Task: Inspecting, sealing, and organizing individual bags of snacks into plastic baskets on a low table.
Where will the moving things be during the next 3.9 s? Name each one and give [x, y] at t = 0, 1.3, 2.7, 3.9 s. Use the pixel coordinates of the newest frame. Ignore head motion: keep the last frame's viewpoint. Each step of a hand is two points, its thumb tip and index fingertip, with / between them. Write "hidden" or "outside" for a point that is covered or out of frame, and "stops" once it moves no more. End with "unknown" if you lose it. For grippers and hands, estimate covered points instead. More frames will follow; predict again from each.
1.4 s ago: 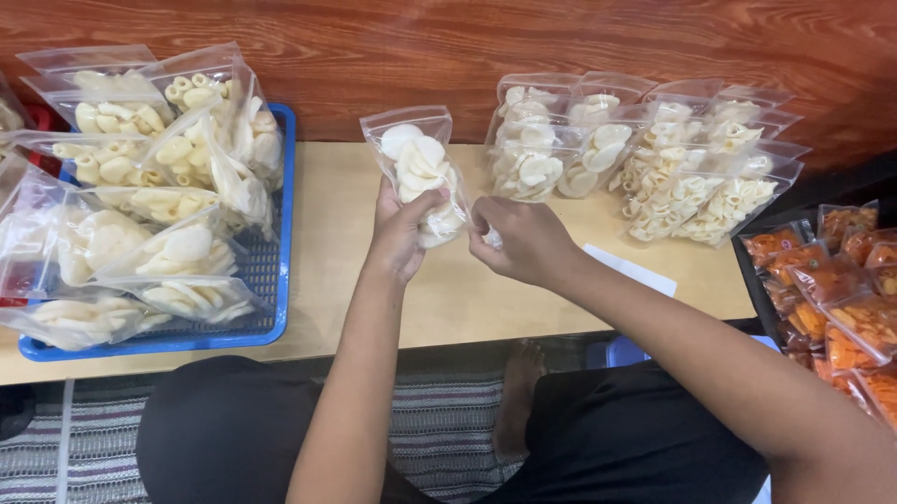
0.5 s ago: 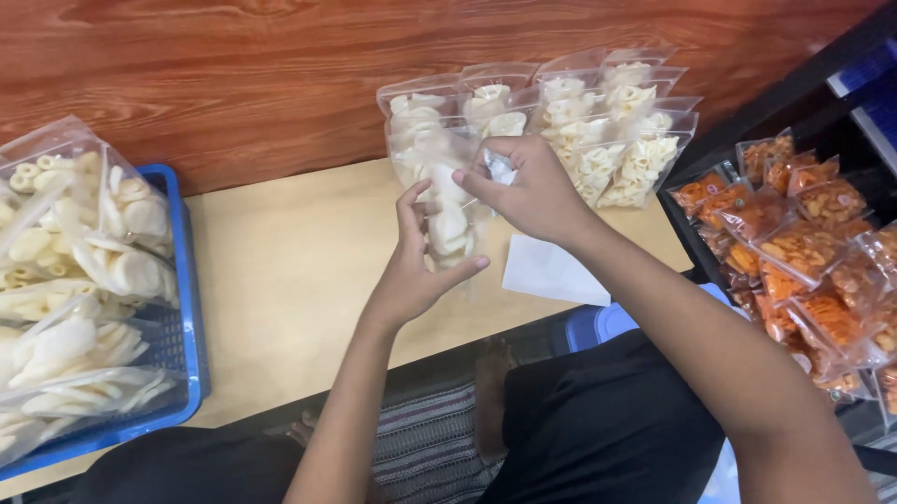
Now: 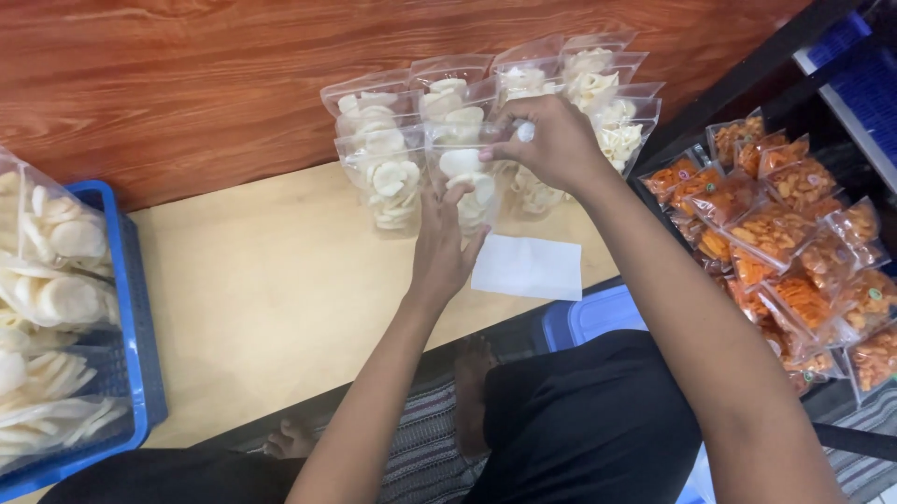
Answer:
crumpled white tissue: [524, 132] [514, 121] [36, 303] [104, 233]
clear zip bag of round white crackers: hidden hidden [84, 393] [37, 329]
left hand: [487, 228]/[470, 182] [473, 246]/[468, 212] outside/[16, 404] outside
right hand: [490, 157]/[493, 141] [474, 142]/[488, 92] [2, 324]/outside [53, 275]/[25, 260]

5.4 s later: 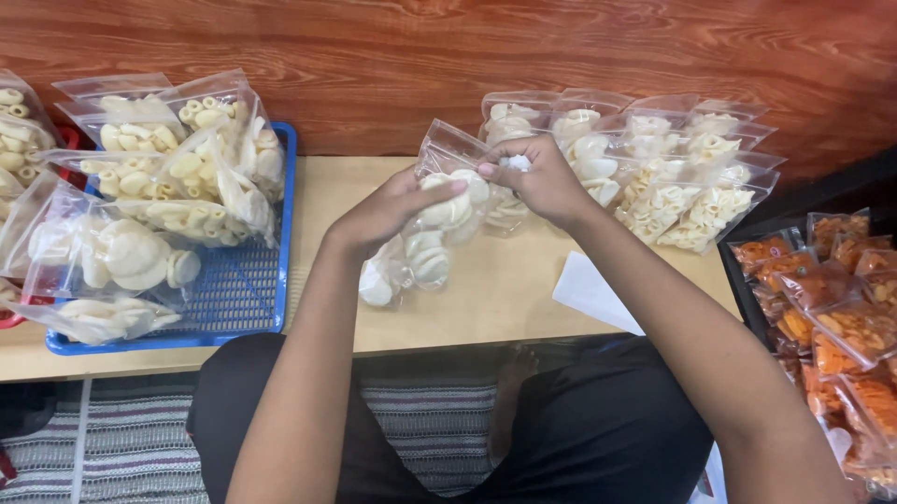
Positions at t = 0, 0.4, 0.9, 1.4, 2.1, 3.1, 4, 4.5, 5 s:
crumpled white tissue: [517, 162] [492, 161] [467, 159] [448, 170] [434, 178] [426, 178] [410, 243] [402, 278] [411, 237]
clear zip bag of round white crackers: [443, 206] [426, 209] [436, 214] [435, 223] [431, 227] [434, 237] [425, 213] [411, 215] [420, 227]
left hand: [458, 185]/[463, 171] [448, 225]/[434, 187] [458, 217]/[445, 172] [446, 230]/[452, 187] [442, 236]/[446, 197] [391, 171]/[431, 184] [385, 170]/[401, 178] [366, 166]/[400, 169] [381, 159]/[421, 175]
right hand: [480, 172]/[482, 175] [487, 172]/[476, 146] [459, 174]/[467, 160] [453, 185]/[448, 172] [440, 191]/[435, 180] [430, 199]/[421, 187] [404, 251]/[405, 251] [409, 288]/[420, 292] [415, 234]/[414, 232]

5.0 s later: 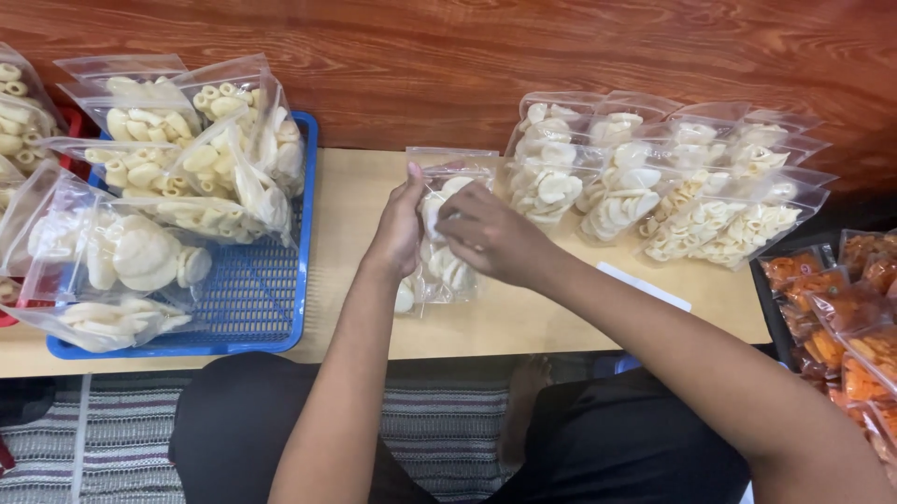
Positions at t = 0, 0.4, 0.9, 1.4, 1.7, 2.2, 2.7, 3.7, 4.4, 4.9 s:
crumpled white tissue: [442, 239] [452, 202] [455, 233] [460, 234] [463, 235] [493, 205] [484, 227] hidden hidden hidden
clear zip bag of round white crackers: [447, 227] [450, 236] [446, 230] [435, 217] [440, 225] [441, 231] [440, 223] [439, 200] [431, 198] [464, 207]
left hand: [412, 153]/[450, 171] [417, 167]/[449, 187] [404, 167]/[435, 192] [387, 162]/[425, 182] [397, 165]/[433, 186] [405, 165]/[440, 189] [393, 163]/[432, 183] [450, 184]/[434, 170] [434, 168]/[422, 166] [472, 206]/[461, 193]
right hand: [445, 235]/[444, 234] [459, 220]/[451, 216] [452, 244]/[446, 240] [450, 266]/[449, 264] [454, 235]/[452, 226] [478, 208]/[478, 203] [463, 230]/[461, 225] [487, 204]/[475, 227] [474, 219]/[472, 229] [475, 227]/[497, 240]

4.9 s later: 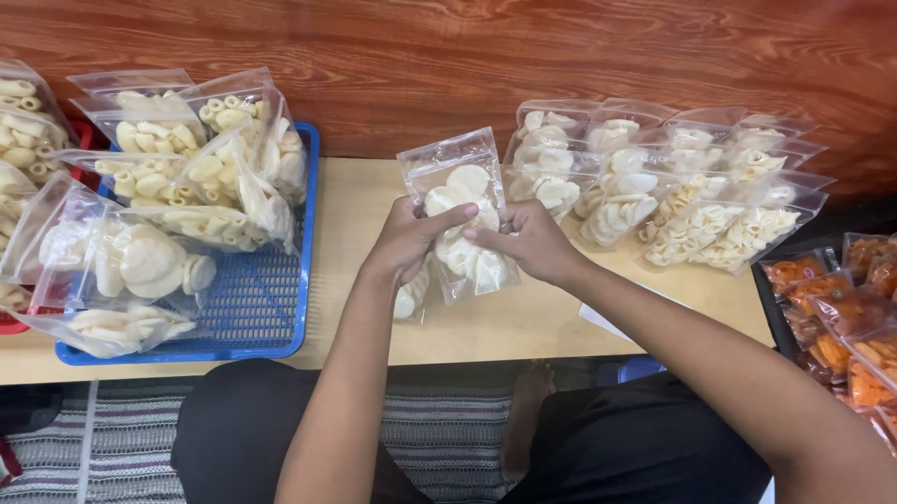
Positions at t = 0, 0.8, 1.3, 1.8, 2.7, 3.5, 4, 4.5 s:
crumpled white tissue: hidden [535, 263] [540, 264] [536, 266] [540, 251] [530, 239] [524, 232] [486, 153]
clear zip bag of round white crackers: [461, 214] [473, 200] [486, 209] [487, 213] [491, 211] [461, 210] [444, 205] [437, 214]
left hand: [469, 214]/[458, 201] [483, 252]/[470, 194] [495, 275]/[476, 195] [494, 269]/[480, 201] [513, 258]/[455, 178] [469, 262]/[461, 197] [470, 242]/[444, 183] [439, 211]/[430, 175]
right hand: [473, 234]/[494, 246] [477, 217]/[494, 241] [476, 212]/[494, 237] [482, 216]/[482, 205] [496, 186]/[494, 205] [477, 221]/[486, 214] [504, 178]/[498, 172] [486, 166]/[489, 148]

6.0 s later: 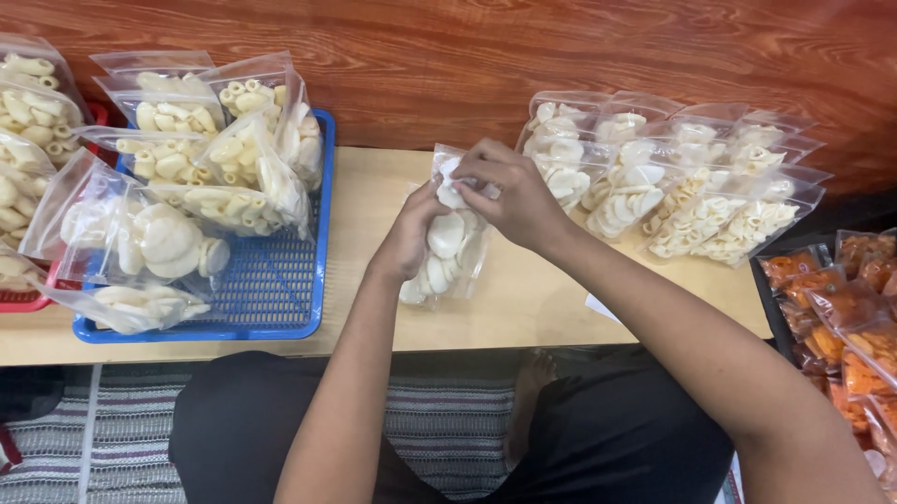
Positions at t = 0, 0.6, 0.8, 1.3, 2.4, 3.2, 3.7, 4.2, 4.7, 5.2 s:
crumpled white tissue: [451, 171] [445, 208] [443, 220] [438, 251] [511, 189] [522, 204] [518, 196] [520, 203] [512, 205] [505, 212]
clear zip bag of round white crackers: [454, 228] [453, 215] [456, 200] [442, 189] [448, 149] [449, 151] [470, 114] [472, 120] [467, 119] [464, 127]
left hand: [441, 210]/[454, 180] [424, 178]/[439, 164] [423, 172]/[437, 158] [407, 159]/[422, 146] [431, 179]/[423, 186] [430, 183]/[436, 188] [442, 203]/[444, 205] [462, 206]/[456, 202] [461, 200]/[453, 198] [446, 202]/[441, 207]
right hand: [460, 185]/[450, 183] [434, 223]/[435, 226] [436, 264]/[439, 268] [430, 257]/[423, 244] [481, 166]/[486, 171] [479, 166]/[487, 170] [492, 141]/[498, 149] [493, 145]/[500, 153] [490, 143]/[498, 152] [478, 157]/[486, 165]

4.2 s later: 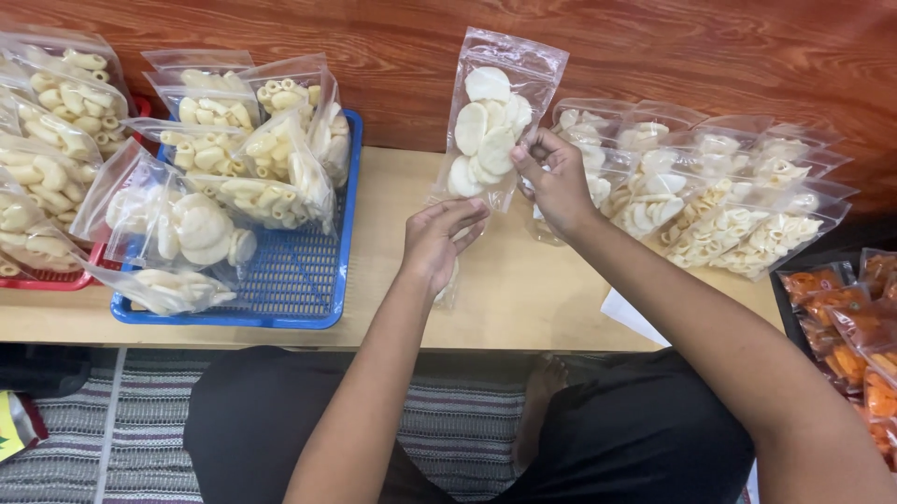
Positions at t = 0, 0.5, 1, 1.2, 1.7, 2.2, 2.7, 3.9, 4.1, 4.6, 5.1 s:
crumpled white tissue: [537, 204] [529, 206] [522, 213] [522, 214] [529, 215] [526, 208] [514, 204] [501, 213] [487, 242] [492, 227] [495, 245]
clear zip bag of round white crackers: [493, 123] [488, 123] [485, 130] [485, 131] [488, 132] [458, 191] [448, 206] [458, 209] [442, 198] stops
left hand: [480, 206]/[475, 202] [479, 200]/[472, 198] [464, 202]/[460, 206] [465, 203]/[460, 207] [466, 200]/[461, 207] [429, 168]/[438, 171] [474, 216]/[452, 185] [460, 195]/[456, 177] [443, 180]/[440, 166] [453, 186]/[448, 172] [457, 172]/[453, 162]
right hand: [512, 147]/[519, 155] [509, 145]/[517, 154] [497, 159]/[505, 167] [499, 159]/[505, 166] [507, 155]/[513, 162] [492, 208]/[501, 209] [517, 215]/[498, 197] [493, 209]/[490, 207] [489, 234]/[485, 232] [495, 219]/[490, 215] [497, 238]/[493, 235]

